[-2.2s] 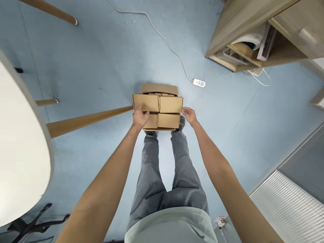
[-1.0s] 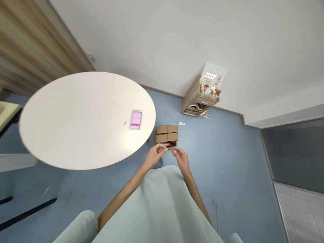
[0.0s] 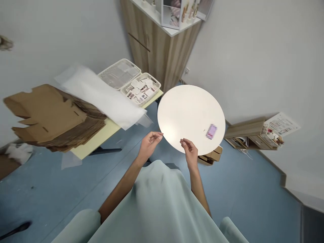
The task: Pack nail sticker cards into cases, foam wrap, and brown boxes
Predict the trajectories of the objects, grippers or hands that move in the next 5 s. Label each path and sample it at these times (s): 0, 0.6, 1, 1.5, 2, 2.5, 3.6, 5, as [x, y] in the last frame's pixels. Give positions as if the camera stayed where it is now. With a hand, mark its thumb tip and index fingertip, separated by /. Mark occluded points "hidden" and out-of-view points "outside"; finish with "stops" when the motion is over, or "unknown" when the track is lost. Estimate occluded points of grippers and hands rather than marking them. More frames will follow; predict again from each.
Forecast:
nail sticker card: hidden hidden hidden [138, 88] [138, 89] [156, 106] [181, 103] [168, 103]
left hand: [163, 137]/[160, 139] [134, 97]/[132, 102] [121, 81]/[120, 87] [112, 80]/[112, 86] [131, 93]/[133, 97] [149, 105]/[152, 108] [178, 104]/[176, 102] [169, 103]/[167, 99]
right hand: [184, 142]/[183, 140] [147, 96]/[148, 96] [131, 84]/[133, 81] [136, 87]/[136, 89] [141, 88]/[145, 92] [158, 107]/[163, 113] [183, 110]/[183, 112] [173, 101]/[172, 105]

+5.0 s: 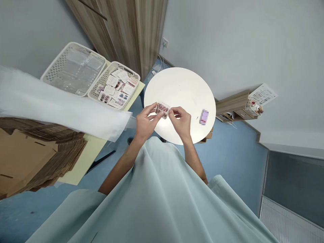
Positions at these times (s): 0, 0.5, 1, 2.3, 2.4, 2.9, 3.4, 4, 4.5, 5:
nail sticker card: [162, 110] [167, 113] [173, 115] [159, 117] [158, 115] [153, 113] stops
left hand: [164, 112]/[158, 103] [167, 113]/[162, 107] [175, 115]/[170, 111] [159, 110]/[155, 114] [156, 107]/[152, 114] [152, 110]/[150, 108] [143, 113]/[144, 109] [92, 88]/[91, 82] [95, 65]/[86, 54] [105, 66]/[92, 59]
right hand: [169, 109]/[168, 112] [173, 111]/[174, 115] [180, 115]/[180, 116] [164, 111]/[163, 118] [162, 109]/[161, 118] [154, 111]/[155, 114] [156, 120]/[158, 119] [125, 96]/[129, 96] [105, 92]/[110, 93] [118, 94]/[121, 95]

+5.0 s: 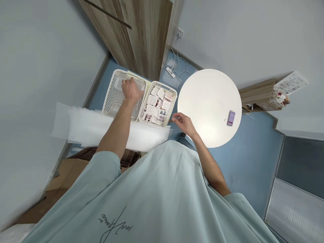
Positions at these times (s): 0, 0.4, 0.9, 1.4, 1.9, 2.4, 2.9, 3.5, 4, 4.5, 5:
nail sticker card: [187, 122] [187, 122] [187, 122] [187, 122] [187, 122] [187, 122] [187, 122] [185, 121] [194, 125] [224, 131] [216, 137]
clear plastic hinged case: [137, 86] [160, 99] [202, 123] [208, 135] [208, 134] [208, 134] [193, 130] [180, 134] [188, 132] [210, 130] [212, 130]
left hand: [148, 86]/[135, 80] [168, 104]/[157, 86] [209, 130]/[200, 115] [216, 138]/[207, 129] [212, 133]/[205, 127] [213, 132]/[205, 130] [195, 126]/[189, 128] [180, 132]/[175, 131] [186, 128]/[186, 128] [210, 125]/[209, 128] [213, 125]/[211, 128]
right hand: [172, 119]/[172, 117] [177, 119]/[178, 107] [201, 131]/[204, 115] [206, 141]/[207, 127] [207, 141]/[206, 128] [213, 138]/[206, 132] [203, 141]/[196, 130] [185, 123]/[186, 118] [198, 124]/[199, 124] [230, 132]/[226, 129] [220, 135]/[217, 135]

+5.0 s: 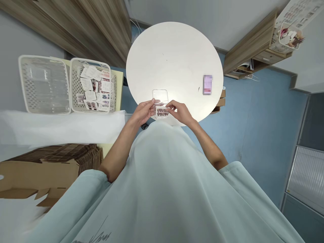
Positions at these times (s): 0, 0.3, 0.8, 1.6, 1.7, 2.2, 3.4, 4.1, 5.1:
nail sticker card: [163, 112] [161, 114] [160, 116] [160, 115] [160, 113] [158, 107] [152, 106] [149, 108] [149, 106]
clear plastic hinged case: [161, 105] [161, 106] [159, 108] [160, 107] [159, 109] [159, 106] [153, 106] [149, 108] [149, 106]
left hand: [156, 97]/[160, 102] [155, 98]/[160, 102] [155, 101]/[160, 105] [156, 110]/[157, 109] [155, 108]/[157, 108] [154, 102]/[157, 102] [148, 110]/[146, 105] [145, 112]/[145, 108] [93, 136]/[94, 132]
right hand: [165, 108]/[166, 109] [164, 110]/[162, 109] [163, 95]/[166, 101] [165, 93]/[164, 94] [165, 98]/[163, 98] [163, 116]/[160, 113] [154, 110]/[159, 110] [153, 111]/[153, 111] [103, 124]/[104, 122]

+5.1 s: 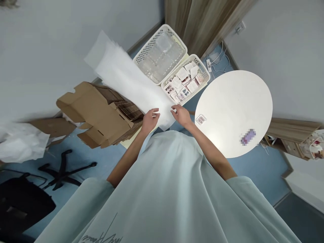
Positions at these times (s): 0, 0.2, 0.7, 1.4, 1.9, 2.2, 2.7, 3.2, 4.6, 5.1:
nail sticker card: [201, 119] [201, 119] [201, 119] [201, 119] [201, 119] [201, 119] [201, 119] [201, 119] [215, 130] [214, 130]
clear plastic hinged case: [201, 119] [201, 119] [201, 119] [201, 119] [201, 119] [201, 119] [201, 119] [201, 119] [214, 128] [212, 129]
white foam wrap sheet: [134, 81] [134, 81] [130, 79] [162, 94] [221, 114] [231, 122] [233, 127] [224, 129] [225, 125] [227, 124]
left hand: [160, 114]/[160, 110] [156, 115]/[157, 110] [155, 114]/[155, 109] [162, 103]/[152, 97] [223, 119]/[216, 118] [235, 131]/[229, 133] [231, 133]/[228, 130] [210, 135]/[212, 131] [210, 131]/[214, 125] [209, 132]/[213, 126]
right hand: [172, 111]/[170, 108] [160, 107]/[159, 105] [160, 107]/[159, 107] [181, 107]/[182, 110] [224, 129]/[220, 131] [223, 136]/[226, 131] [233, 134]/[230, 135] [224, 138]/[222, 138] [220, 141]/[218, 141] [216, 136]/[213, 136]

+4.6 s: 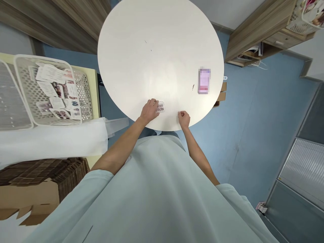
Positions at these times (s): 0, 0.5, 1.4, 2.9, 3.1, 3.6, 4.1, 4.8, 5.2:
white foam wrap sheet: [164, 95] [161, 93] [155, 91] [157, 92] [156, 92] [153, 94] [152, 88] [153, 91] [154, 101]
left hand: [158, 113]/[160, 102] [159, 114]/[160, 103] [152, 111]/[153, 110] [157, 117]/[162, 107] [157, 116]/[162, 108] [156, 108]/[155, 105] [151, 101]/[150, 102] [154, 104]/[155, 97] [152, 117]/[152, 110]
right hand: [179, 112]/[179, 113] [165, 114]/[163, 115] [155, 116]/[154, 116] [164, 108]/[165, 108] [166, 111]/[159, 106] [163, 105]/[161, 103] [160, 99]/[162, 100] [158, 108]/[154, 99] [158, 117]/[157, 112]

